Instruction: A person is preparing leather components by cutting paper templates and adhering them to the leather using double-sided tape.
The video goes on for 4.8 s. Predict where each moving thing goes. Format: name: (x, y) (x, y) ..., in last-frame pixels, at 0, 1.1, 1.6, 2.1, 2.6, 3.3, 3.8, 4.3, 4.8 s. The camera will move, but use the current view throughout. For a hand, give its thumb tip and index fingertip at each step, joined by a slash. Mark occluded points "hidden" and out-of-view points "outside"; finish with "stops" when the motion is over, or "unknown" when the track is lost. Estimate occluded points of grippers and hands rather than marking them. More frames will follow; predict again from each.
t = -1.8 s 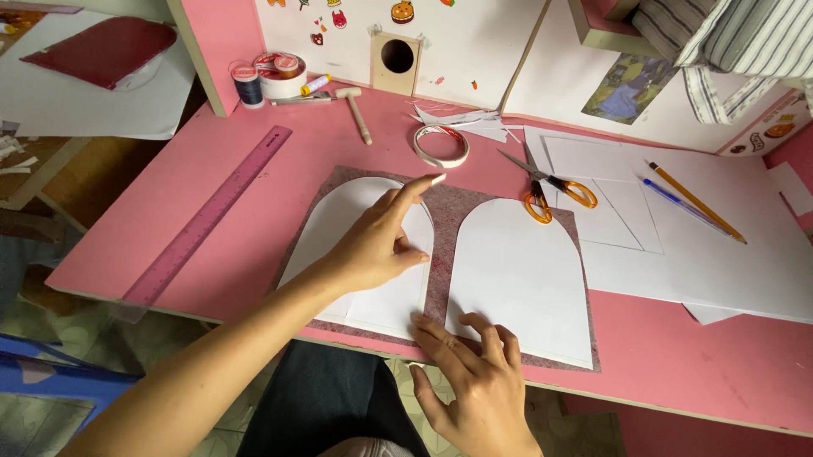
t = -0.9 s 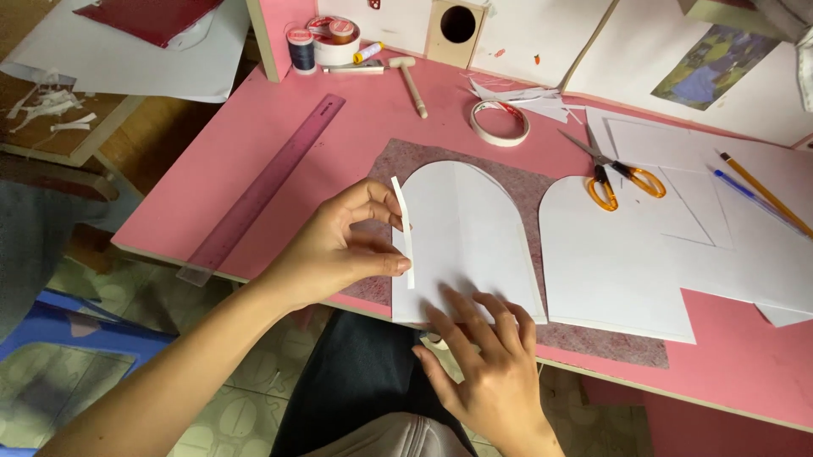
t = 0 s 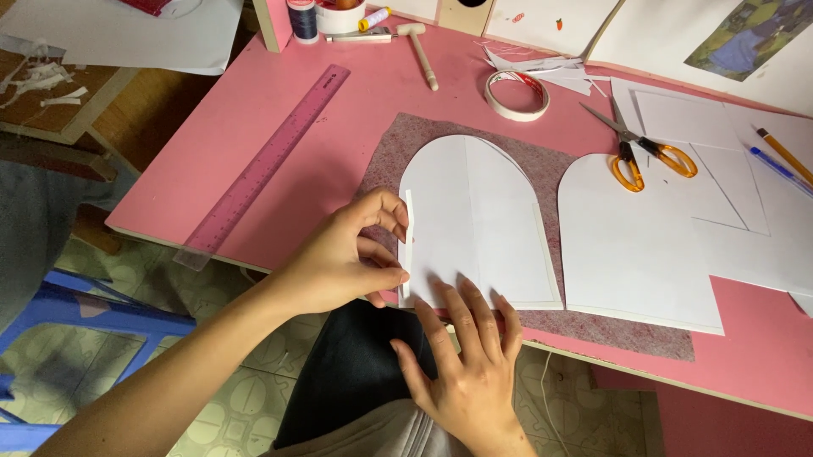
left hand: (407, 279)/(405, 237) (406, 281)/(404, 236) (413, 226)/(397, 225) (409, 228)/(397, 226) (409, 227)/(399, 226) (410, 224)/(401, 219) (410, 204)/(409, 204) (401, 215)/(401, 218) (397, 213)/(398, 218)
right hand: (394, 338)/(419, 301) (389, 336)/(404, 294) (396, 331)/(402, 294) (397, 332)/(403, 293) (399, 333)/(405, 294) (400, 331)/(406, 293) (383, 330)/(408, 287) (354, 338)/(407, 242) (362, 331)/(403, 250)

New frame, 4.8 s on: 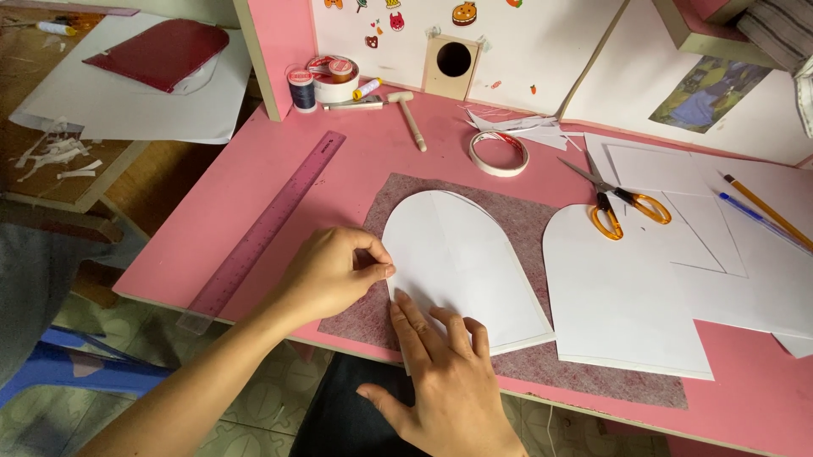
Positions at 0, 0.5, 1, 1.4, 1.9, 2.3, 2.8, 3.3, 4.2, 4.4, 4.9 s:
white arched paper template with centre crease: (460, 277) (460, 277) (460, 277) (465, 282) (443, 255) (440, 252) (411, 242) (386, 241) stops
white arched paper template: (621, 292) (621, 292) (621, 292) (621, 292) (621, 292) (591, 287) (558, 273) stops
thin roll of double-sided tape: (498, 154) (498, 154) (498, 154) (498, 154) (498, 154) (498, 154) (498, 154) (543, 169) (561, 199) (559, 203) (564, 209)
left hand: (390, 269)/(392, 273) (390, 267)/(392, 274) (406, 290)/(383, 240) (394, 258)/(394, 257) (384, 274)/(389, 235) (458, 232)/(454, 191) (456, 217)/(452, 188) (520, 176)/(533, 178) (545, 198)/(554, 183) (527, 199)/(544, 193) (539, 208)/(545, 205)
right hand: (359, 389)/(397, 306) (363, 386)/(395, 305) (368, 378)/(399, 306) (393, 402)/(404, 351) (482, 385)/(492, 330) (575, 321)/(571, 262) (585, 230)/(571, 217) (601, 185)/(617, 157) (576, 214)/(578, 197) (573, 213)/(574, 196) (574, 204)/(575, 187)

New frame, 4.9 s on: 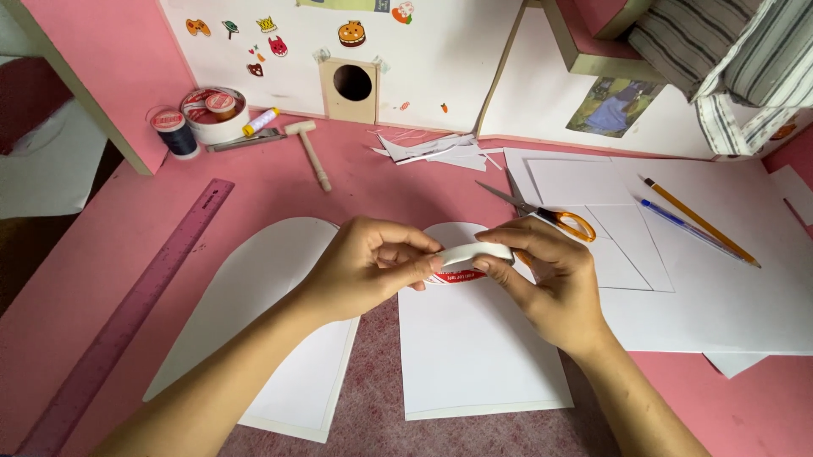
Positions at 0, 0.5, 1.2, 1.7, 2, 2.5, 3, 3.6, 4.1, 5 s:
thin roll of double-sided tape: (467, 261) (509, 256) (479, 279) (460, 277) (458, 266) (478, 336) (476, 441) outside (514, 369) (416, 203)
left hand: (436, 268)/(446, 260) (430, 275)/(452, 252) (429, 265)/(438, 258) (401, 263)/(411, 253) (398, 268)/(406, 266) (407, 294)/(406, 299) (404, 304)/(405, 313) (399, 302)/(401, 313) (424, 277)/(418, 255) (417, 238)/(415, 181)
right hand: (474, 260)/(472, 241) (516, 220)/(514, 214) (495, 254)/(490, 244) (459, 310)/(452, 307) (467, 303)/(471, 301) (447, 366)/(460, 373) (444, 432)/(433, 452) (413, 438)/outside (487, 387)/(490, 386) (432, 228)/(424, 240)

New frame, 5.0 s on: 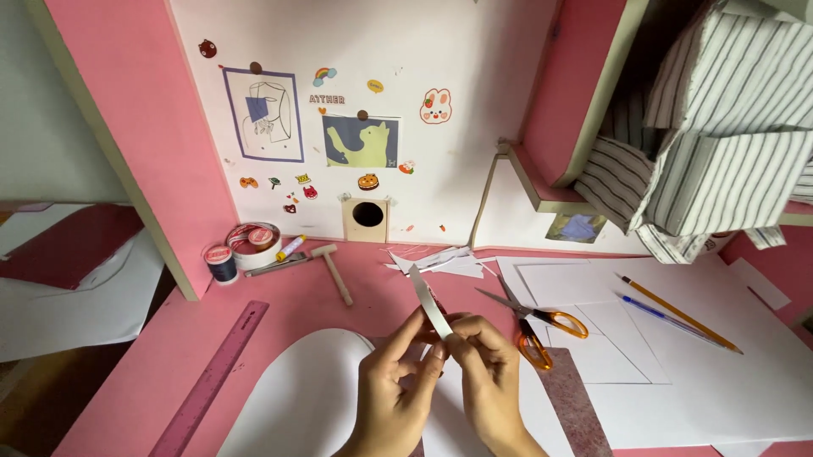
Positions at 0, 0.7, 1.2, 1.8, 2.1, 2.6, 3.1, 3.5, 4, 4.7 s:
thin roll of double-sided tape: (434, 317) (425, 315) (413, 312) (414, 319) (411, 327) (412, 348) (414, 367) (414, 327) (392, 309) (386, 294)
orange-handled scissors: (530, 315) (530, 315) (530, 315) (533, 317) (529, 325) (507, 361) (492, 370) (498, 332) (501, 316) (516, 304)
white double-sided tape strip: (428, 302) (440, 284) (420, 285) (419, 281) (419, 288) (433, 295) (443, 307) (405, 268) (405, 282) (444, 286)
left hand: (440, 349)/(434, 302) (428, 333)/(427, 294) (423, 327)/(415, 296) (425, 339)/(417, 300) (425, 337)/(421, 304) (427, 359)/(428, 324) (432, 377)/(436, 339) (417, 343)/(405, 294) (396, 323)/(386, 302) (433, 373)/(449, 319)
right hand: (449, 337)/(444, 349) (438, 334)/(419, 311) (428, 329)/(418, 310) (554, 350)/(547, 310) (539, 353)/(513, 316) (522, 394)/(487, 352) (509, 396)/(473, 364) (514, 367)/(489, 326) (512, 342)/(498, 327) (485, 337)/(495, 303)

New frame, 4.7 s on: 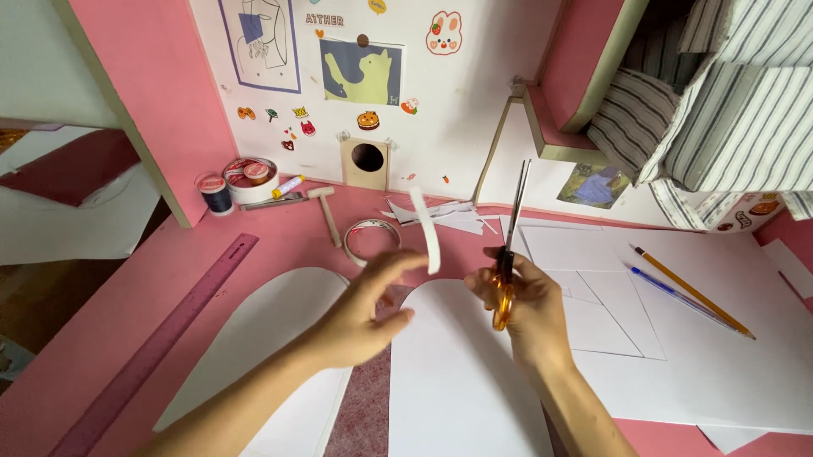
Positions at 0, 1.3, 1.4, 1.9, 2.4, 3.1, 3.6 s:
orange-handled scissors: (506, 258) (437, 295) (433, 292) (412, 301) (408, 308) stops
white double-sided tape strip: (427, 230) (360, 220) (360, 222) (371, 227) (374, 235) stops
left hand: (407, 317)/(428, 263) (364, 233)/(370, 238) (366, 233)/(369, 237) (382, 247)/(377, 251) (387, 252)/(384, 253) stops
right hand: (466, 287)/(484, 255) (414, 325)/(418, 285) (421, 313)/(411, 288) (408, 341)/(404, 300) (404, 339)/(397, 305) stops

